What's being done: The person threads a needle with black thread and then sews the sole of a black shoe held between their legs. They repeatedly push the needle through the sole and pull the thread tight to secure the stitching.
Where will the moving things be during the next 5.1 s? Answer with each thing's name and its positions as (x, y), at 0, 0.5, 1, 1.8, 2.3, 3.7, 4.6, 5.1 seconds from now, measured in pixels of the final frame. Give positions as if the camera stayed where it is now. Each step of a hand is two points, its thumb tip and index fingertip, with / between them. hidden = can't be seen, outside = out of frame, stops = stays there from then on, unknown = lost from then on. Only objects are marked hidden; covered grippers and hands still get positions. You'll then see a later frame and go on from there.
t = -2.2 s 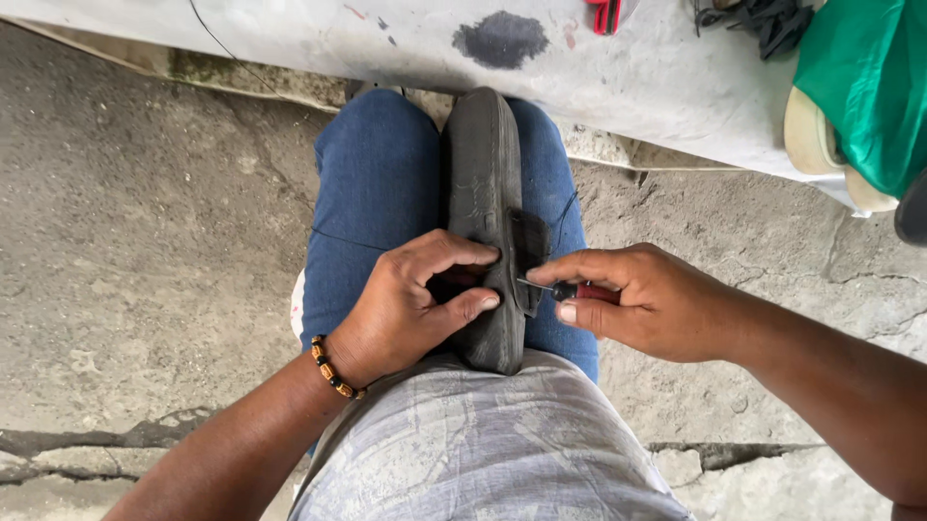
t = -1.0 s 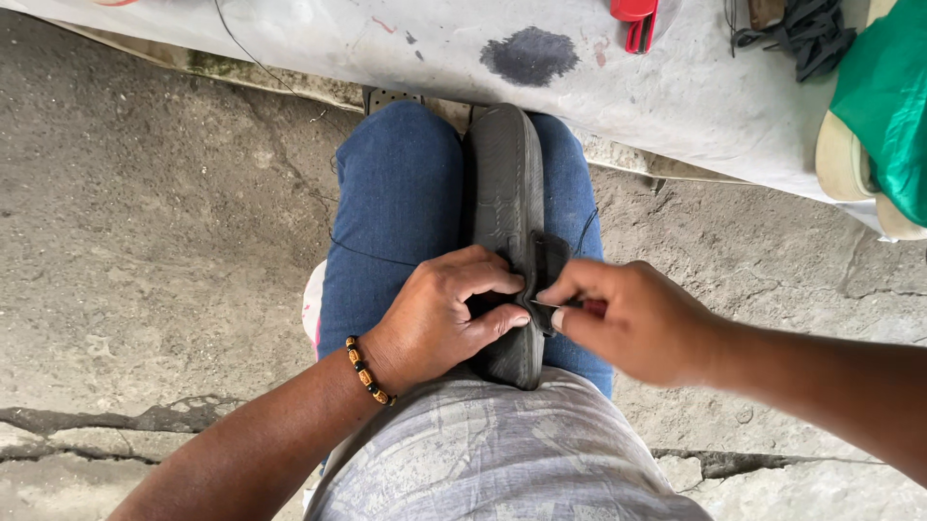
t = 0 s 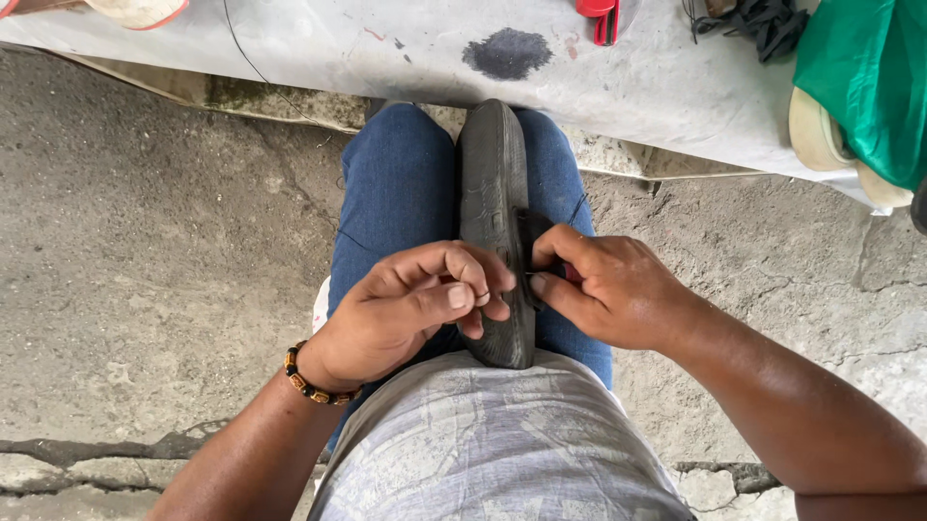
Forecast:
red-handled stitching awl: (562, 271) (563, 268) (568, 271) (572, 275) (607, 282) (568, 266) (548, 258) (548, 260)
black thread: (362, 246) (371, 246) (371, 244) (376, 240) (375, 240) (384, 235) stops
left hand: (472, 295)/(484, 299) (495, 278)/(505, 242) (494, 290)/(518, 241) (538, 309)/(509, 221) (537, 308)/(512, 221) (485, 279)/(495, 253) stops
right hand: (538, 283)/(539, 264) (540, 277)/(544, 259) (534, 282)/(553, 260) (568, 261)/(553, 274) (604, 247)/(588, 282) (565, 268)/(556, 255) (553, 260)/(547, 252) (553, 263)/(545, 253)

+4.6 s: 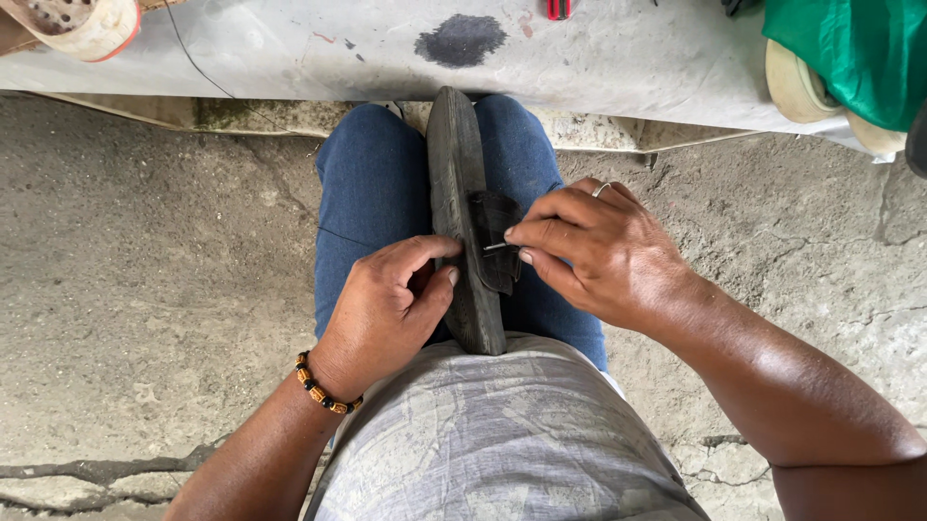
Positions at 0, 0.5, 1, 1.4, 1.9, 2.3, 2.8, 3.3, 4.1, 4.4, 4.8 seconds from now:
red-handled stitching awl: (516, 245) (516, 247) (523, 253) (621, 270) (537, 258) (569, 262) (555, 264) (554, 260) (661, 218) (703, 201) (560, 287)
black thread: (352, 240) (350, 242) (351, 240) (352, 242) (335, 253) (343, 246) (336, 247) (334, 246) (399, 250) (343, 233) (343, 233)
left hand: (451, 270)/(464, 244) (451, 273)/(467, 246) (450, 273)/(466, 247) (436, 278)/(463, 253) (454, 319)/(420, 328) (452, 277)/(446, 273) (459, 277)/(429, 273) (461, 271)/(419, 269) (350, 232)/(320, 184) (429, 278)/(430, 245) (471, 296)/(461, 255)
right hand: (521, 246)/(514, 238) (522, 249)/(513, 240) (533, 256)/(525, 249) (630, 257)/(598, 249) (503, 259)/(491, 239) (560, 232)/(551, 252) (538, 244)/(537, 254) (533, 246)/(534, 265) (639, 204)/(621, 176) (698, 190)/(670, 163) (549, 304)/(526, 267)

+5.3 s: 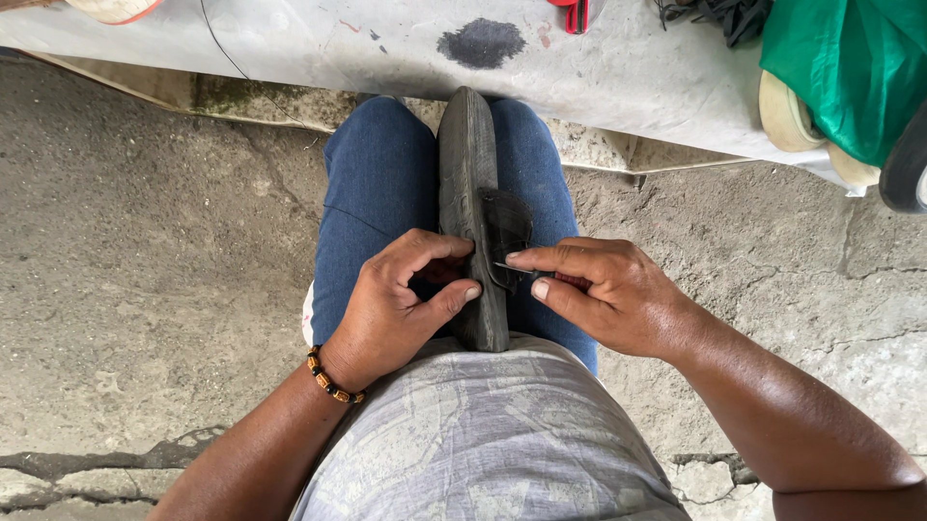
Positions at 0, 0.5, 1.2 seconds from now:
left hand: (476, 280)/(472, 244) (485, 282)/(481, 246) (499, 284)/(494, 251)
right hand: (537, 283)/(511, 259) (542, 275)/(514, 271) (544, 281)/(531, 274)

